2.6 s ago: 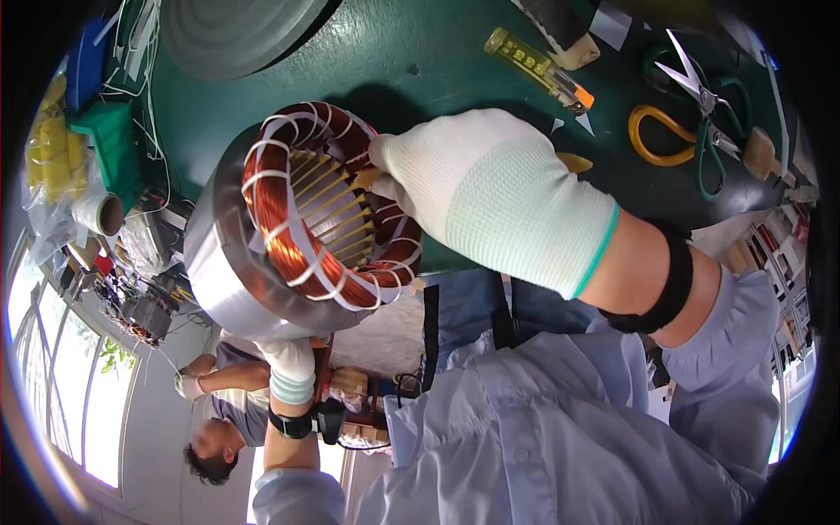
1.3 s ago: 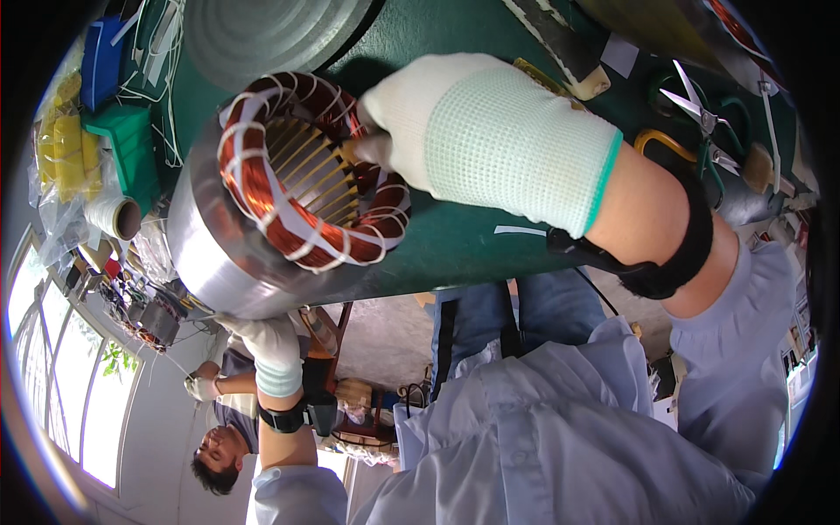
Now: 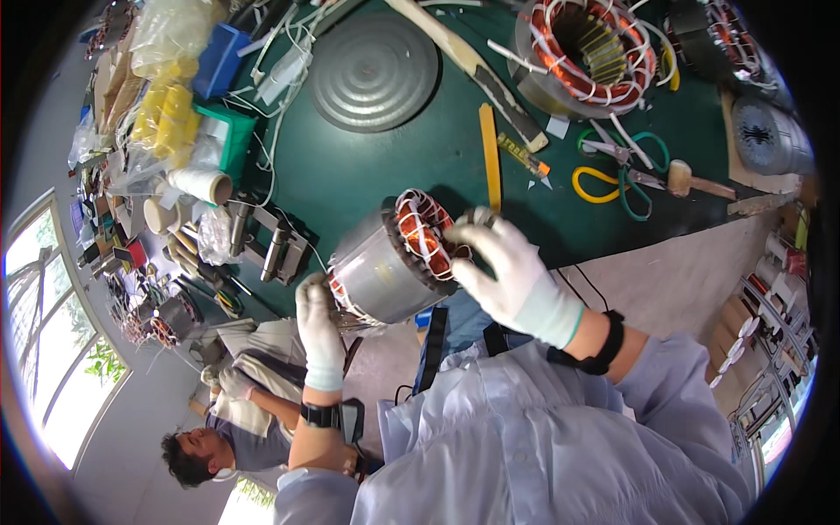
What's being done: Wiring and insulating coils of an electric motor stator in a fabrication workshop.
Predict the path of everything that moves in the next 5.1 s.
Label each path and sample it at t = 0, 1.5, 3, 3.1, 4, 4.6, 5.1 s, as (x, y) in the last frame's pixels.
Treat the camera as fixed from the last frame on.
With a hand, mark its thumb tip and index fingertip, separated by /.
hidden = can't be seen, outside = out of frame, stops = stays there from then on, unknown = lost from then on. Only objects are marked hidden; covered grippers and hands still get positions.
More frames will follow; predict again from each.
copper-wound stator with short leads: (391, 260) (623, 435) (440, 513) stops
left hand: (319, 286)/(324, 269) (639, 446)/(637, 446) (450, 520)/(450, 518) (449, 521)/(449, 518) (441, 524)/(444, 524) (440, 524)/(441, 523) (484, 510)/(483, 508)
right hand: (455, 270)/(457, 234) (600, 464)/(603, 451) outside/(431, 521) outside/(430, 521) (427, 521)/(429, 518) (394, 505)/(390, 503) (399, 497)/(400, 491)

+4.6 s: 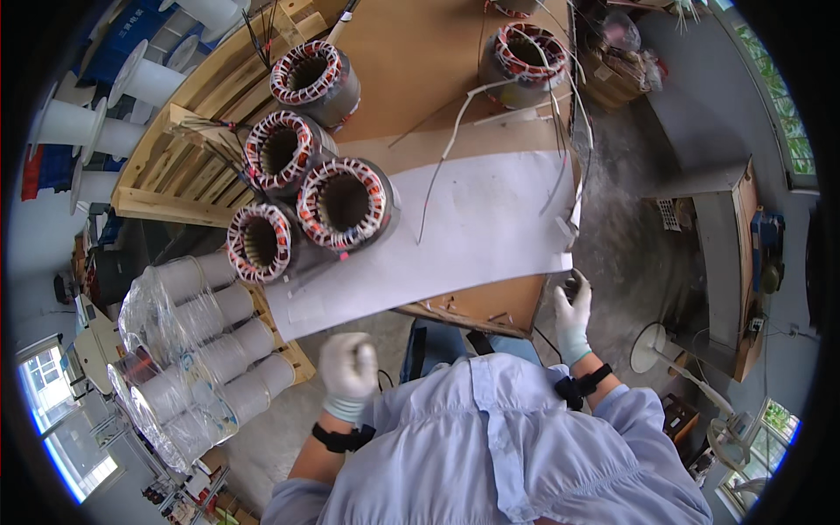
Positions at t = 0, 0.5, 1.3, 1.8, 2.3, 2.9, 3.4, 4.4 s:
cardboard-topped metal cart: (440, 144) (433, 176) (419, 220) (414, 280) (422, 358) (375, 422) (355, 422) (369, 441)
left hand: (365, 343)/(362, 338) (246, 276)/(253, 283) (263, 220)/(273, 214) (255, 285)/(263, 277) (280, 326)/(286, 318) (260, 401)/(259, 390) (220, 404)/(219, 398) (234, 378)/(238, 370)
right hand: (558, 288)/(572, 270) (535, 283)/(527, 282) (555, 293)/(554, 281) (531, 363)/(532, 348) (500, 440)/(503, 429) (451, 494)/(454, 485) (392, 516)/(392, 508) (347, 517)/(355, 509)

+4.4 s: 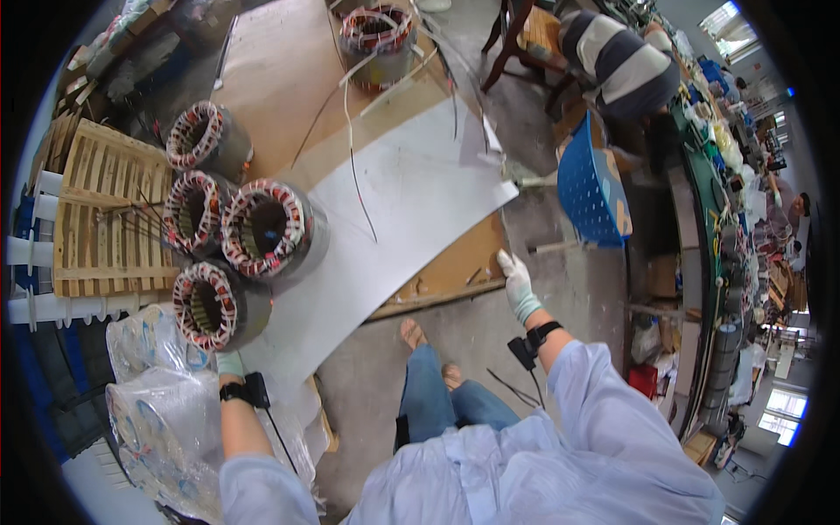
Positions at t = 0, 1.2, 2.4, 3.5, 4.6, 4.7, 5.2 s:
cardboard-topped metal cart: (354, 171) (383, 230) (359, 254) (343, 164) stops
short white string scrap: hidden hidden hidden hidden (507, 79) (509, 61) (655, 105)
left hand: (227, 318)/(222, 304) (255, 369)/(250, 360) (283, 445)/(279, 436) (440, 252)/(428, 246) (477, 71)/(468, 66) (476, 47)/(474, 43) (555, 58)/(552, 45)
right hand: (503, 251)/(501, 249) (531, 308)/(521, 307) (528, 320)/(528, 324) (619, 234)/(611, 241) (500, 61)/(494, 74) (513, 57)/(511, 70) (649, 114)/(644, 114)

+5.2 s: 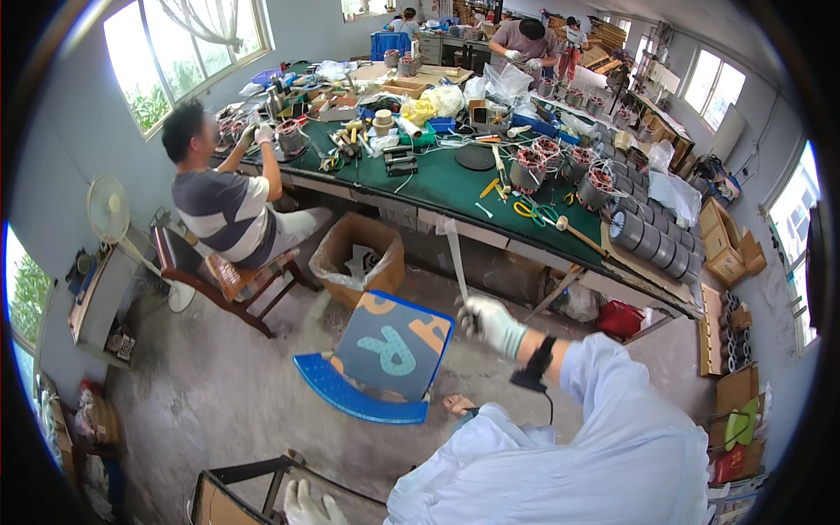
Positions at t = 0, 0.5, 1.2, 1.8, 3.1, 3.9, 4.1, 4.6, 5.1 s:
copper-wound stator with long sleeved leads: outside outside outside outside (418, 507) (509, 233) (502, 200) (493, 159) (494, 158)
left hand: (329, 497)/(304, 481) (378, 444)/(355, 434) outside outside outside/(403, 523) (502, 217)/(491, 219) (499, 180)/(488, 181) (489, 144)/(482, 144) (490, 143)/(484, 143)
right hand: (463, 298)/(456, 301) (390, 246)/(384, 254) outside outside (434, 468)/(435, 468) (535, 235)/(525, 242) (524, 206)/(515, 209) (512, 170)/(503, 173) (507, 157)/(499, 160)

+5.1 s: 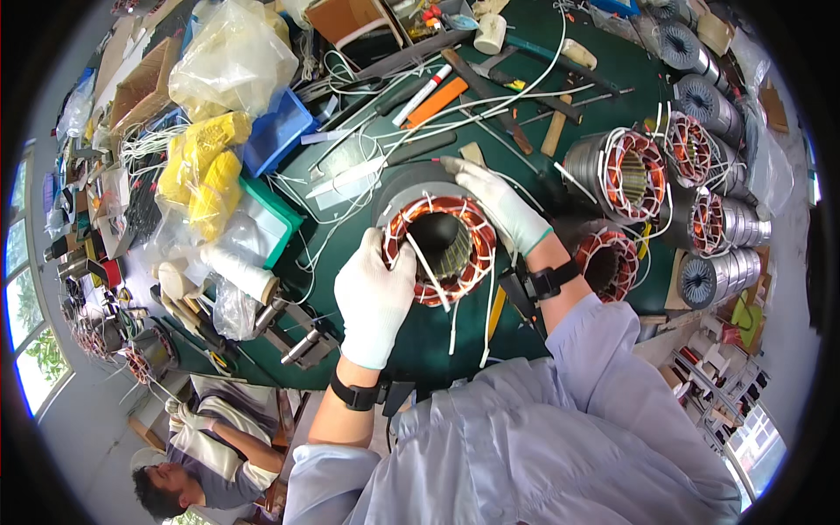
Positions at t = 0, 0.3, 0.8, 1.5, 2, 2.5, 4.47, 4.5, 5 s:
copper-wound stator with long sleeved leads: (437, 239) (439, 234) (430, 344) (430, 351) stops
round gray turntable: (417, 186) (413, 187) (404, 286) (419, 292) stops
blue chair: hidden hidden hidden (399, 401) (406, 402) (428, 427) hidden hidden hidden
thin metal lacing needle: hidden hidden hidden hidden hidden hidden (357, 378) (365, 408) (461, 416)
length of white lacing string: (354, 164) (354, 164) (354, 164) (354, 164) (354, 164) (354, 164) (379, 359) (384, 390) (416, 396)
left hand: (407, 245)/(388, 245) (407, 242)/(389, 247) (414, 364)/(403, 368) (427, 431)/(430, 426) (424, 438)/(428, 441) (423, 349)/(421, 342) (332, 394)/(332, 384) (346, 421)/(349, 409) (446, 424)/(446, 429)
right hand: (460, 174)/(441, 165) (459, 182)/(445, 168) (431, 282)/(421, 271) (531, 417)/(528, 413) (534, 425)/(530, 422) (529, 356)/(532, 351) (527, 423)/(522, 430) (517, 429)/(513, 436) (466, 434)/(452, 405)

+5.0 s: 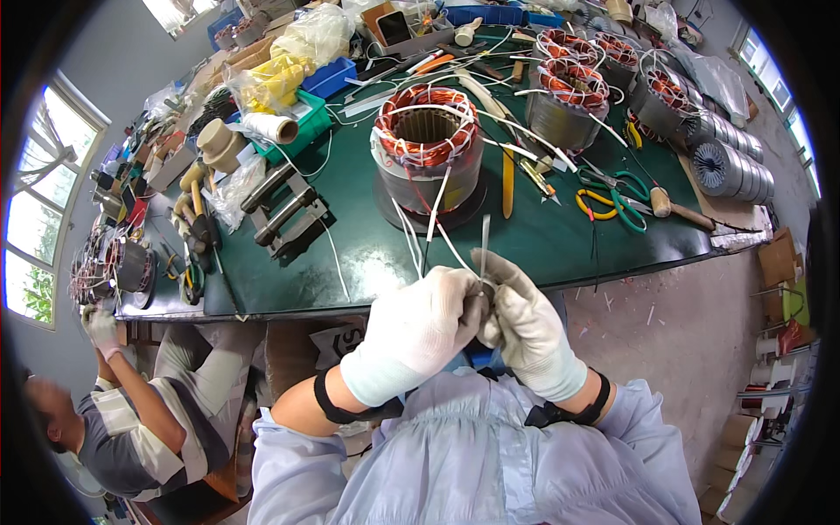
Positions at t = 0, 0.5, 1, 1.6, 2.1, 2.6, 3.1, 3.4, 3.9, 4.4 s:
thin metal lacing needle: (484, 249) (594, 196) (743, 299) (754, 243) (749, 240) (721, 280) (501, 335) (439, 337) hidden hidden
length of white lacing string: (412, 243) (519, 275) (506, 160) (650, 341) (615, 288) (407, 58) (373, 84) stops
left hand: (464, 302)/(461, 286) (438, 282)/(436, 269) (247, 108)/(252, 114) (484, 392)/(477, 382) (578, 375)/(559, 369) outside (428, 291)/(453, 261) (407, 364)/(421, 325) (396, 327)/(412, 298) (286, 125)/(293, 126)
right hand: (500, 286)/(471, 263) (646, 238)/(626, 228) (760, 286)/(751, 304) (744, 268)/(723, 270) (732, 271)/(691, 262) (731, 277)/(723, 261) (516, 341)/(511, 352) (433, 345)/(435, 360) (433, 316)/(426, 328) (488, 339)/(474, 350)

